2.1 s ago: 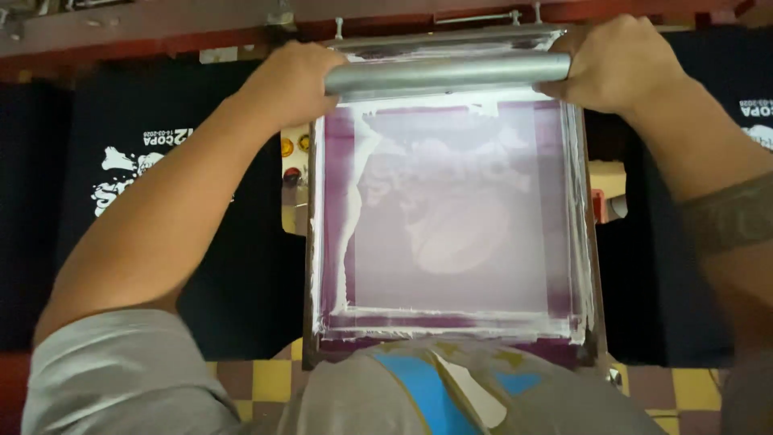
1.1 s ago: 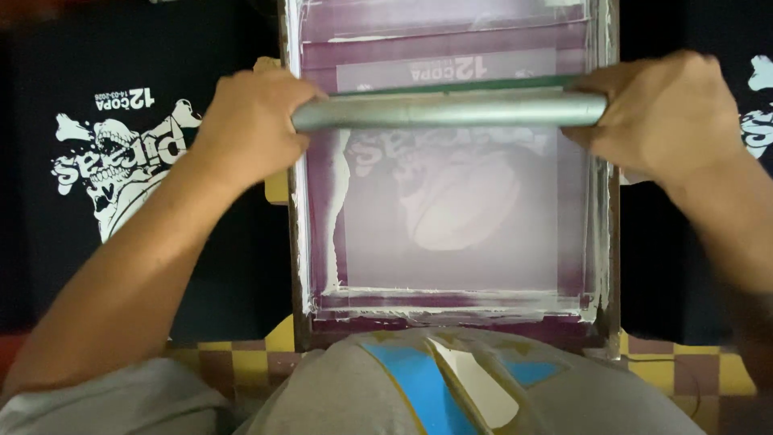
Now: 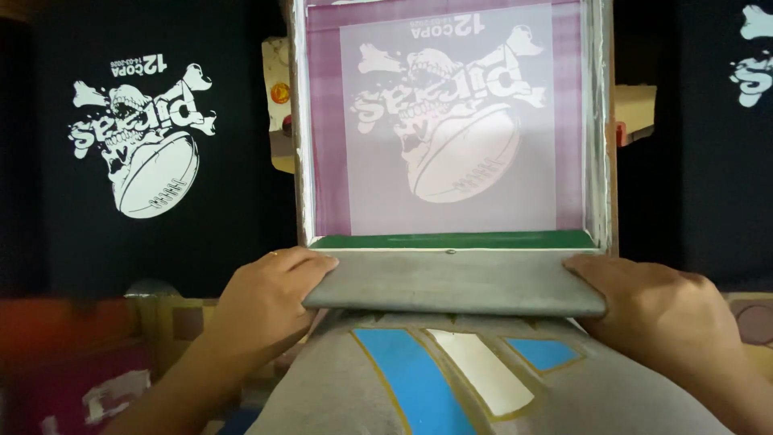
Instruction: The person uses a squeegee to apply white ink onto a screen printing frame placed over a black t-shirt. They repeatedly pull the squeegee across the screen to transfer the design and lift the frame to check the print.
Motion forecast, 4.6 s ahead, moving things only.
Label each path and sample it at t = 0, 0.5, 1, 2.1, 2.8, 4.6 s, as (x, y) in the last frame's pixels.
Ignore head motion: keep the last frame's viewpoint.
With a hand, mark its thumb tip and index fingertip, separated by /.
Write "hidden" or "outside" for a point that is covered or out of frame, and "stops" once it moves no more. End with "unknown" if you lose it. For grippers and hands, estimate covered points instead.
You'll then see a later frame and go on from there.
metal squeegee with green blade: (453, 274) (454, 144) (437, 5) (172, 129) (227, 156) (242, 146)
screen printing frame with purple mesh: (452, 115) (452, 115) (452, 115) (452, 115) (455, 113) (463, 137)
left hand: (329, 301)/(333, 260) (297, 173)/(312, 163) (310, 53)/(342, 0) (281, 260)/(265, 233) (300, 263)/(283, 238) (296, 276)/(290, 234)
right hand: (579, 310)/(573, 265) (595, 156)/(593, 126) (547, 48)/outside (631, 267)/(635, 230) (660, 236)/(634, 204) (629, 260)/(641, 219)

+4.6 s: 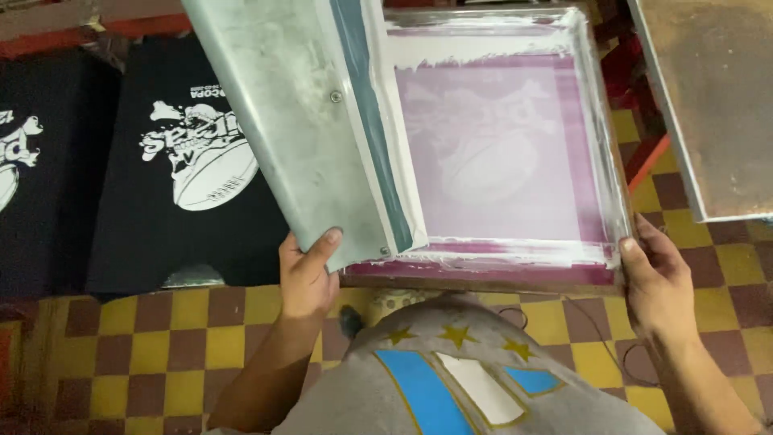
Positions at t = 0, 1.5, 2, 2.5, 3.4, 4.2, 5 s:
metal squeegee with green blade: (312, 109) (414, 63) outside (482, 4) (468, 29) (471, 36) (473, 113)
screen printing frame with purple mesh: (477, 147) (490, 163) (469, 145) stops
left hand: (333, 229)/(329, 201) (377, 171)/(365, 153) (353, 59)/(328, 47) (378, 16)/(377, 3) (373, 41)/(380, 31) (370, 56)/(381, 45) (356, 130)/(380, 110)

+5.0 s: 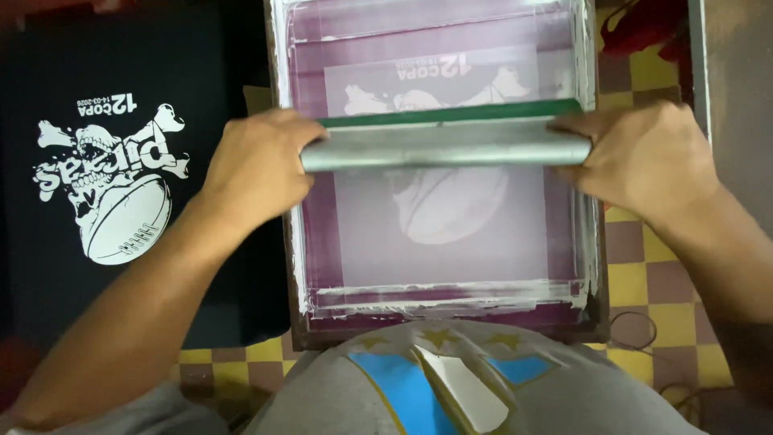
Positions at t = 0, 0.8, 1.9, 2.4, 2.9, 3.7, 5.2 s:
metal squeegee with green blade: (446, 138) (464, 307) (502, 225) (429, 138) (102, 194) (178, 224) (202, 189)
screen printing frame with purple mesh: (437, 160) (437, 160) (437, 160) (437, 160) (437, 160) (443, 161) (488, 161)
left hand: (299, 173)/(326, 140) (312, 338)/(344, 300) (284, 292)/(304, 266) (345, 233)/(316, 199) (270, 294)/(256, 268) (278, 308)/(266, 265) (293, 294)/(293, 256)
right hand: (576, 151)/(559, 120) (592, 332)/(578, 291) (687, 239)/(640, 214) unknown

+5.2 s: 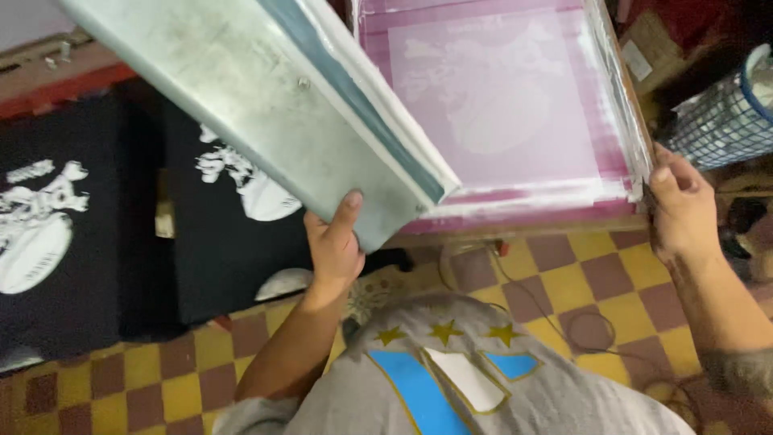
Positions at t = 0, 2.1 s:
metal squeegee with green blade: (272, 97) (441, 124)
screen printing frame with purple mesh: (495, 91) (462, 161)
left hand: (353, 196)/(345, 172) (458, 181)/(451, 157)

